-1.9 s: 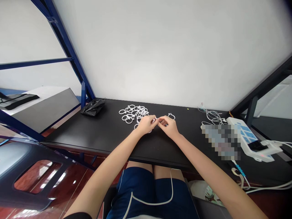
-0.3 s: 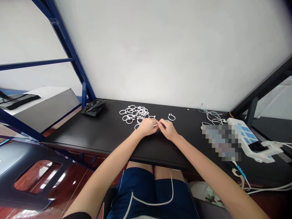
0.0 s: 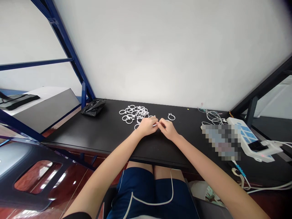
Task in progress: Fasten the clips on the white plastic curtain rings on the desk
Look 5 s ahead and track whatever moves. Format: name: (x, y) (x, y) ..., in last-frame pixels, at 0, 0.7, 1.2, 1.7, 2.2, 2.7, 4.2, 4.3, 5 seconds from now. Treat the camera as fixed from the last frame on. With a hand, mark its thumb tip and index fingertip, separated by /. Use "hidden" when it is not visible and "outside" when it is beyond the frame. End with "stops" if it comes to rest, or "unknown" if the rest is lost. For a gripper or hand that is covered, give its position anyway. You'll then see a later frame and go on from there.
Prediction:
left hand: (157, 124)/(154, 127) (157, 124)/(155, 127) (158, 124)/(154, 128) (158, 124)/(154, 128) (159, 126)/(155, 128) (158, 122)/(155, 127) (159, 121)/(156, 126) (159, 121)/(156, 126) (160, 122)/(159, 121)

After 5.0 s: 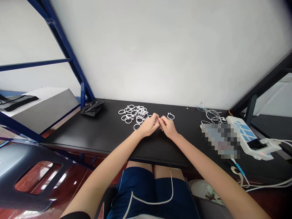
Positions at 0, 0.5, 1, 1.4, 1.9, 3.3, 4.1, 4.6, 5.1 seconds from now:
white plastic curtain ring: (157, 120) (148, 116) hidden hidden hidden hidden hidden hidden hidden
white plastic curtain ring: (171, 116) (171, 116) (167, 117) (167, 116) (156, 115) (156, 120) (156, 120) (156, 120) (151, 117)
left hand: (159, 121)/(159, 121) (153, 117)/(150, 114) (150, 118)/(148, 117) (151, 117)/(149, 116) (158, 115)/(158, 120) (160, 118)/(157, 120) (159, 117)/(157, 123) (159, 118)/(157, 123) (157, 116)/(155, 116)
right hand: (159, 119)/(161, 125) (169, 113)/(170, 115) (166, 120)/(166, 120) (166, 118)/(167, 120) (157, 122)/(156, 122) (161, 119)/(161, 121) (161, 120)/(161, 123) (161, 120)/(161, 124) (164, 116)/(164, 116)

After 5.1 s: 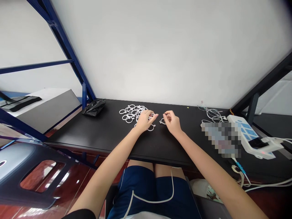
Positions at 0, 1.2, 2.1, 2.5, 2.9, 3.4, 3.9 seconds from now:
white plastic curtain ring: (163, 121) (161, 123) (165, 123) (163, 118) (161, 119) (161, 120) (156, 118)
left hand: (158, 115)/(155, 116) (156, 121)/(154, 118) (158, 120)/(156, 118) (162, 121)/(160, 116) (164, 124)/(164, 116) (163, 123)/(165, 117) (159, 120)/(159, 116)
right hand: (164, 115)/(165, 115) (164, 120)/(162, 119) (168, 121)/(166, 122) (163, 117)/(163, 119) (159, 118)/(160, 119) (159, 118)/(159, 118) (160, 118)/(160, 117)

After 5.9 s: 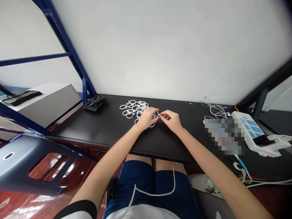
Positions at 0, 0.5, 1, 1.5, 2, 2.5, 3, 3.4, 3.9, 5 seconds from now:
pile of white plastic curtain rings: (135, 109) (135, 109) (135, 109) (135, 109) (135, 109) (138, 111) (142, 111) (145, 114) stops
left hand: (159, 117)/(160, 111) (160, 119)/(157, 117) (160, 118)/(157, 118) (159, 119)/(158, 119) (158, 119)/(157, 119) (138, 103)/(134, 99) (139, 108)/(135, 105) (144, 110)/(141, 105) (140, 104)/(138, 103) (145, 106)/(144, 104)
right hand: (160, 115)/(160, 116) (162, 115)/(161, 115) (162, 114)/(161, 116) (161, 116)/(160, 117) (161, 117)/(160, 118) (162, 116)/(160, 117) (162, 116)/(160, 118) (162, 116)/(160, 118) (162, 115)/(161, 117) (153, 124)/(151, 116)

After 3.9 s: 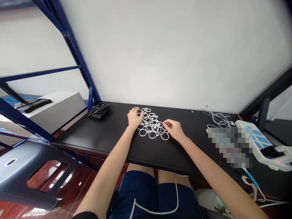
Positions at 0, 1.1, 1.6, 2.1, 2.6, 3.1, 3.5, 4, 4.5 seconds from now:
pile of white plastic curtain rings: (150, 123) (148, 124) (150, 124) (153, 124) (158, 124) (159, 123) (159, 121) stops
left hand: (142, 112)/(141, 111) (147, 114)/(146, 112) (150, 114)/(150, 114) (152, 114)/(152, 113) (155, 117)/(156, 116) (156, 119)/(156, 118) (157, 120)/(155, 121) (152, 116)/(150, 119) (144, 115)/(141, 115)
right hand: (164, 124)/(163, 125) (155, 132)/(153, 124) (162, 129)/(158, 123) (166, 128)/(160, 122) (147, 148)/(144, 140) (154, 136)/(157, 137) (160, 130)/(162, 133) (162, 125)/(162, 127) (166, 124)/(164, 120)

